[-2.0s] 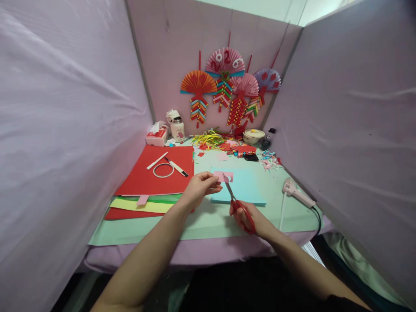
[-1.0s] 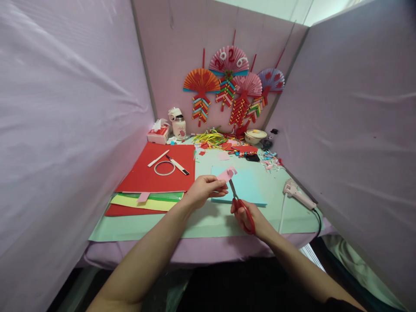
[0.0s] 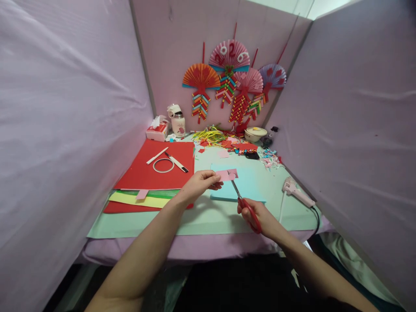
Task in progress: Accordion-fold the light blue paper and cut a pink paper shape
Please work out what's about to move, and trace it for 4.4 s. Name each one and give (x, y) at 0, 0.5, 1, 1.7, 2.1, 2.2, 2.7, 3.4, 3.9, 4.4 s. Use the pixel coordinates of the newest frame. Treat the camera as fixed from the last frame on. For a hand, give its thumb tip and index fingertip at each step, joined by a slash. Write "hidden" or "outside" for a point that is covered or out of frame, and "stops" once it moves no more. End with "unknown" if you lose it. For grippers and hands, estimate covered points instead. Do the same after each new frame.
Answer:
small pink paper piece: (227, 175) (228, 182) (228, 186) (222, 188) (223, 186) (224, 185) (227, 180) (229, 183) stops
left hand: (225, 176)/(221, 183) (228, 179)/(225, 184) (227, 183)/(225, 188) (225, 178)/(219, 187) (226, 176)/(222, 185) (226, 175)/(223, 183) (227, 178)/(223, 179) (232, 181)/(225, 184) (235, 183)/(225, 188) (235, 184)/(226, 187)
right hand: (241, 207)/(241, 214) (236, 210)/(238, 216) (240, 214)/(246, 219) (244, 218)/(252, 223) (240, 214)/(240, 221) (240, 213)/(236, 218) (243, 208)/(232, 212) (238, 207)/(228, 209) stops

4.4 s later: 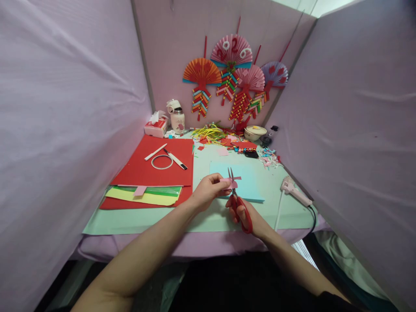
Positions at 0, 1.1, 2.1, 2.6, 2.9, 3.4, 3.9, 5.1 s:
red-handled scissors: (236, 199) (241, 206) (248, 215) (243, 205) (242, 205) (243, 205) (247, 206) (250, 209)
small pink paper piece: (230, 183) (229, 190) (224, 199) (226, 182) (226, 187) stops
left hand: (235, 182)/(225, 185) (233, 190)/(225, 191) (226, 199)/(222, 200) (234, 181)/(230, 187) (234, 186)/(230, 191) (233, 188)/(230, 193) (235, 186)/(231, 192) (230, 184)/(231, 193)
right hand: (239, 204)/(228, 208) (237, 216)/(238, 218) (244, 227)/(252, 227) (237, 210)/(239, 216) (237, 214)/(238, 215) (237, 214)/(239, 216) (241, 214)/(245, 217) (245, 218)/(250, 221)

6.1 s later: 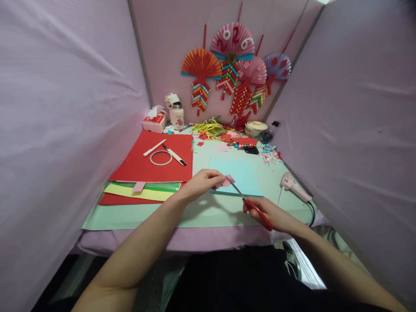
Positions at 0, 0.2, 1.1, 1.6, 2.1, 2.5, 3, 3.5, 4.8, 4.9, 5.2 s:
red-handled scissors: (249, 204) (246, 202) (240, 198) (239, 198) (237, 196) (235, 197) (234, 197) (235, 198) (240, 198) (240, 198) (244, 199)
left hand: (227, 178)/(228, 186) (227, 178)/(229, 186) (225, 175)/(225, 182) (226, 175)/(225, 181) (228, 175)/(224, 179) (227, 172)/(222, 176) (227, 172)/(222, 175) (225, 174)/(221, 176) (227, 177)/(225, 182) (227, 177)/(225, 181) (226, 178)/(221, 174)
right hand: (244, 212)/(246, 215) (243, 211)/(243, 213) (237, 204)/(235, 209) (240, 201)/(234, 208) (240, 199)/(230, 206) (239, 200)/(228, 206) (238, 201)/(228, 206) (235, 203)/(230, 208) (235, 205)/(235, 209) (235, 205)/(235, 209) (238, 207)/(241, 210)

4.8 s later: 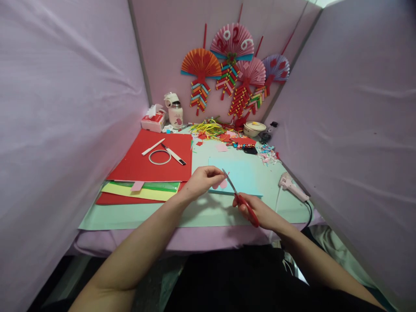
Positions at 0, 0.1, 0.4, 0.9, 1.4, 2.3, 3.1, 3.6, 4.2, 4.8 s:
red-handled scissors: (239, 198) (239, 198) (243, 198) (246, 200) (245, 200) (244, 198) (237, 160) (237, 160) (238, 161) (239, 163)
small pink paper piece: (222, 180) (222, 180) (223, 178) (223, 178) (222, 176) (222, 176) (218, 165) stops
left hand: (227, 177)/(225, 181) (227, 177)/(225, 180) (226, 177)/(220, 173) (226, 176)/(217, 171) (224, 171)/(214, 169) (223, 170)/(213, 169) (217, 165)/(209, 166) (218, 168)/(212, 168) (220, 170)/(217, 168) (219, 161)/(218, 167)
right hand: (234, 204)/(234, 208) (235, 204)/(235, 208) (238, 207)/(240, 210) (241, 210)/(245, 213) (241, 209)/(244, 213) (239, 206)/(243, 211) (218, 169)/(226, 164) (220, 169)/(224, 164) (222, 170)/(223, 165) (224, 167)/(227, 165)

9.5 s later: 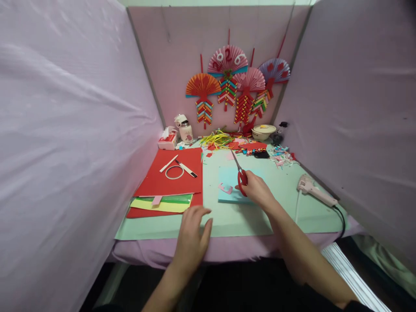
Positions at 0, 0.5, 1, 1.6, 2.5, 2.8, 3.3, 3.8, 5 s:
red-handled scissors: (240, 172) (227, 158) (194, 157) (198, 158) stops
curved pink paper scrap: (226, 188) (231, 187) (227, 180) (222, 171) hidden hidden hidden hidden hidden
light blue paper sheet: (235, 185) (235, 185) (235, 185) (235, 185) (255, 180) (258, 180) (260, 180) (264, 180) (258, 185)
left hand: (209, 221)/(211, 214) (230, 189)/(229, 192) (226, 183)/(228, 183) (225, 175)/(220, 171) (243, 200)/(247, 203) (242, 203)/(245, 203) (248, 209)/(243, 204) (239, 209)/(232, 203) (244, 198)/(242, 201)
right hand: (237, 185)/(243, 182) (227, 166)/(232, 167) (197, 160)/(200, 158) (220, 175)/(221, 173) (258, 202)/(251, 201) (253, 204)/(248, 200) (253, 207)/(252, 204) (271, 207)/(269, 206) (272, 197)/(269, 198)

